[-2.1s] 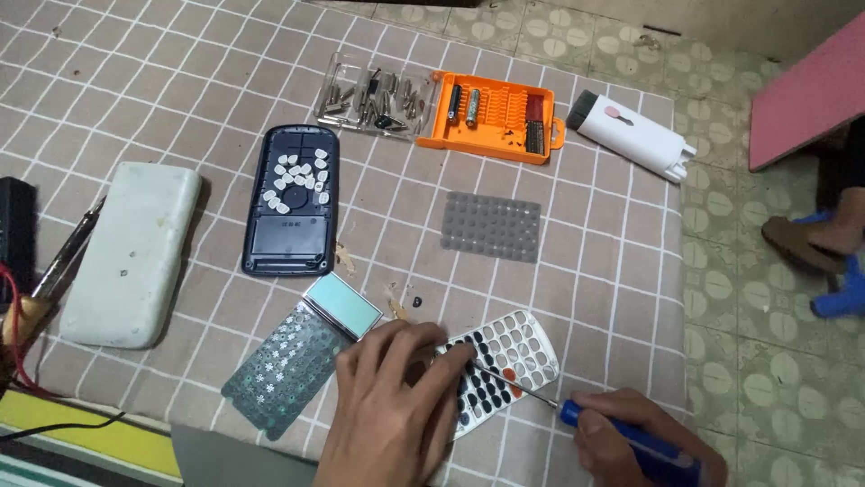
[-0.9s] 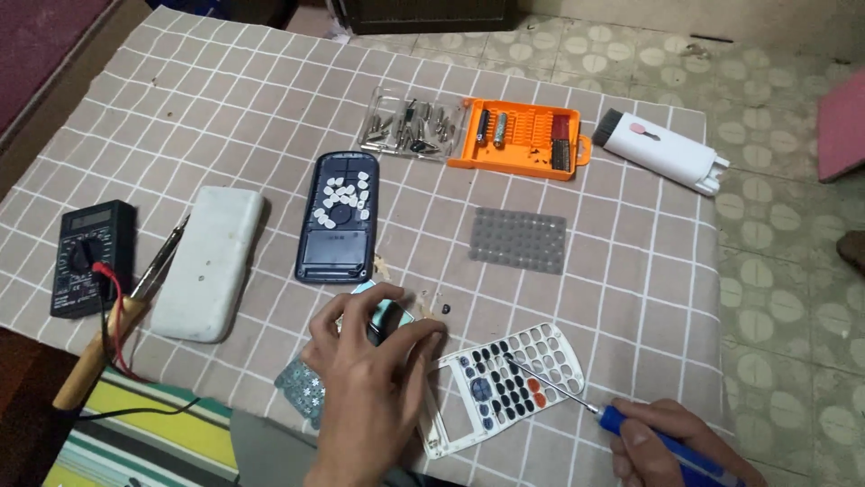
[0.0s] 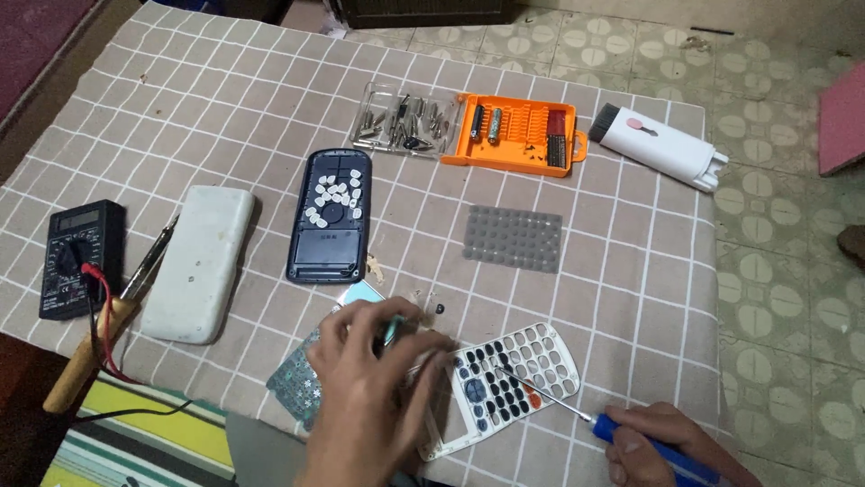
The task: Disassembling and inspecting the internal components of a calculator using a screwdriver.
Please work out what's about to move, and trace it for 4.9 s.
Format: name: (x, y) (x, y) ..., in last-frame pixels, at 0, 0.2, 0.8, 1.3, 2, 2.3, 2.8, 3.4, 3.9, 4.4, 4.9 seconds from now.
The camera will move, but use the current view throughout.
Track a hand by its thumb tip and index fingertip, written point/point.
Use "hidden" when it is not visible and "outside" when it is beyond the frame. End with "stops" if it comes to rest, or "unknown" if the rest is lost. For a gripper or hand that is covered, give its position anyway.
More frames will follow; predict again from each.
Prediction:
blue-handled screwdriver: (616, 434) (588, 430) (569, 437) (576, 436) (604, 432) (603, 431) (610, 431) stops
white calculator front casing: (492, 387) (501, 385) (503, 384) (503, 383) (496, 389) (497, 389) (497, 396) (496, 401) (497, 403) (510, 405) (522, 410)
left hand: (445, 366)/(449, 336) (463, 383)/(463, 354) (464, 385)/(466, 348) (450, 399)/(468, 346) (439, 381)/(458, 332) (447, 391)/(473, 344) (442, 393)/(476, 348) (451, 382)/(467, 362) (427, 413)/(479, 353) (457, 395)/(476, 363) (483, 409)/(487, 385)
right hand: (634, 446)/(613, 411) (580, 432)/(578, 410) (557, 436)/(556, 412) (568, 432)/(563, 421) (610, 433)/(596, 404) (613, 431)/(595, 405) (610, 424)/(597, 407) (611, 422)/(600, 411) (613, 423)/(594, 410) (613, 424)/(597, 407) (615, 417)/(602, 405)

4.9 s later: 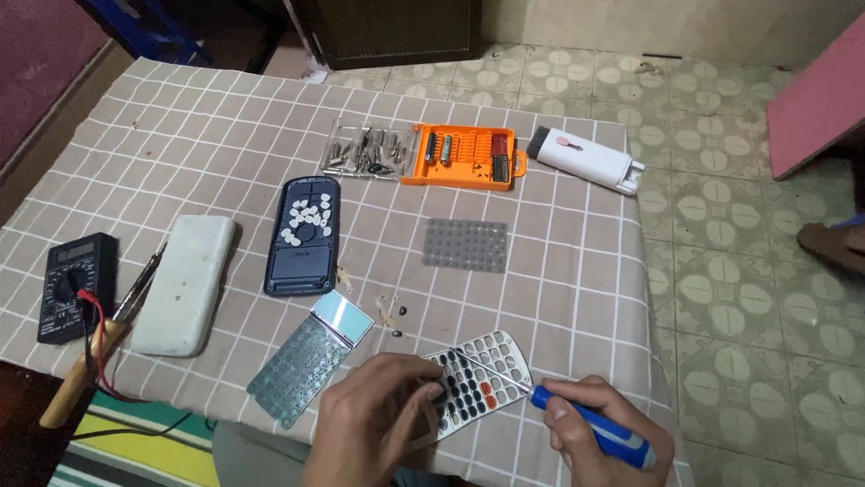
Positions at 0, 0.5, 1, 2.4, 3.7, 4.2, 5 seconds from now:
blue-handled screwdriver: (554, 405) (556, 405) (555, 422) (563, 418) (575, 408) (568, 412) (570, 414)
left hand: (436, 389)/(440, 369) (449, 381)/(448, 361) (449, 450)/(417, 354) (384, 355)/(394, 331) (427, 437)/(420, 430) (416, 443)/(432, 438) (415, 458)/(426, 439)
right hand: (553, 390)/(544, 382) (555, 394)/(546, 383) (551, 412)/(542, 401) (569, 405)/(553, 391) (579, 391)/(563, 390) (573, 394)/(562, 392) (581, 400)/(561, 390)

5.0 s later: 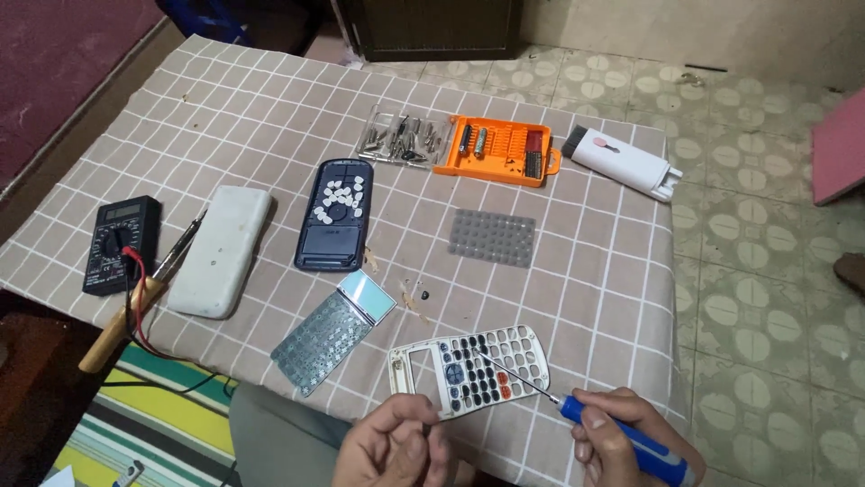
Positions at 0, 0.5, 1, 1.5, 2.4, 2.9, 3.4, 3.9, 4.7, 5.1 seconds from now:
blue-handled screwdriver: (582, 414) (583, 415) (580, 414) (577, 414) (543, 403) (559, 395) (550, 403) (550, 401) (547, 406) (565, 406)
white calculator front casing: (468, 372) (468, 372) (468, 372) (486, 370) (464, 372) stops
small black calculator key: hidden (424, 443) (420, 393) hidden hidden hidden hidden hidden hidden hidden
small black calculator key: hidden hidden hidden hidden hidden hidden hidden (366, 385) (435, 467) hidden
left hand: (428, 435)/(439, 419) (417, 452)/(432, 420) (421, 398)/(422, 382) (447, 393)/(455, 329) (444, 413)/(413, 337) (329, 272)/(333, 252) (342, 272)/(347, 264) (356, 386)/(356, 389) (430, 456)/(442, 450) (449, 390)/(456, 379)
right hand: (595, 401)/(575, 390) (594, 402)/(582, 391) (589, 400)/(578, 393) (590, 402)/(573, 389) (540, 394)/(533, 376) (562, 392)/(553, 373) (548, 389)/(544, 376) (556, 391)/(542, 380) (550, 395)/(543, 385) (572, 395)/(559, 385)

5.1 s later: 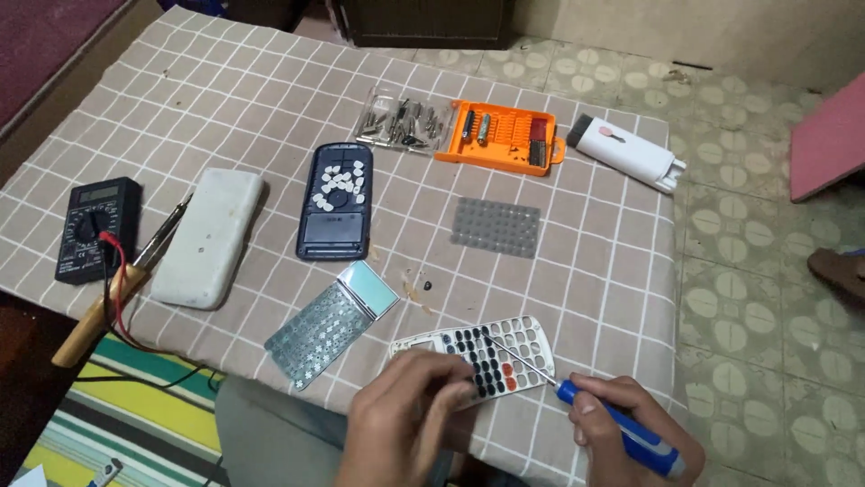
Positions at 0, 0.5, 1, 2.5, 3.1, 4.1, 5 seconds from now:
blue-handled screwdriver: (578, 399) (597, 407) (582, 422) (573, 412) (578, 414) (579, 414) (572, 396)
white calculator front casing: (480, 360) (500, 363) (472, 371) stops
left hand: (463, 384)/(469, 373) (477, 392)/(484, 345) (442, 421)/(415, 351) (329, 254)/(350, 244) (349, 274)/(369, 240) (352, 249)/(364, 246) (322, 227)/(337, 227)
right hand: (585, 388)/(571, 378) (605, 397)/(591, 384) (595, 430)/(571, 401) (593, 407)/(572, 389) (589, 400)/(569, 392) (588, 403)/(567, 397) (588, 400)/(575, 379)

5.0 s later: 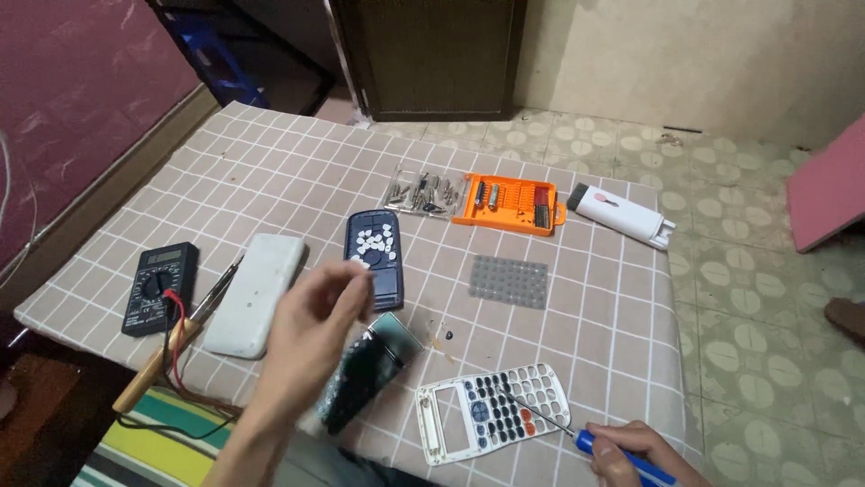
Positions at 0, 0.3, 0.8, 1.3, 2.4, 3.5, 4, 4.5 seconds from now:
blue-handled screwdriver: (591, 442) (591, 444) (596, 444) (595, 453) (604, 464) (605, 484) (597, 480) (599, 480)
small black calculator key: hidden (440, 410) (482, 465) hidden hidden hidden hidden hidden
left hand: (364, 280)/(375, 280) (440, 412)/(448, 406) (480, 463)/(486, 450) (480, 403)/(488, 395) (473, 454)/(490, 423) (467, 478)/(462, 411) (461, 467)/(449, 388) (480, 483)/(487, 438)
right hand: (606, 446)/(592, 426) (608, 446)/(593, 426) (597, 433)/(585, 424) (607, 452)/(591, 434) (618, 470)/(589, 444) (606, 459)/(593, 459) (596, 459)/(586, 461) (598, 460)/(586, 462)

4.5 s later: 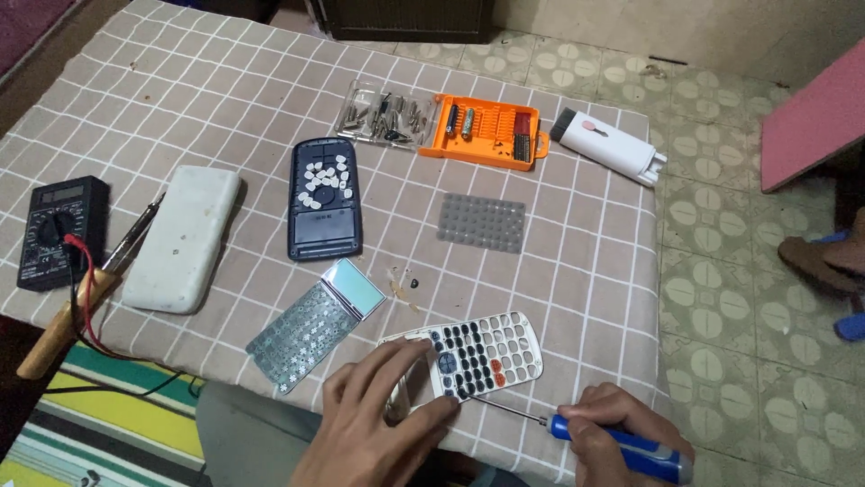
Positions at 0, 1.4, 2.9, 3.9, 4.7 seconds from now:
blue-handled screwdriver: (573, 432) (573, 428) (579, 423) (574, 416) (594, 389)
white calculator front casing: (459, 361) (462, 357) (478, 354) (459, 358) (453, 376)
left hand: (447, 438)/(456, 394) (434, 435)/(457, 388) (476, 348)/(473, 337) (467, 431)/(438, 318) (423, 424)/(415, 343)
right hand: (573, 411)/(560, 414) (573, 407)/(561, 409) (586, 423)/(566, 406) (586, 420)/(566, 399) (619, 384)/(602, 372)

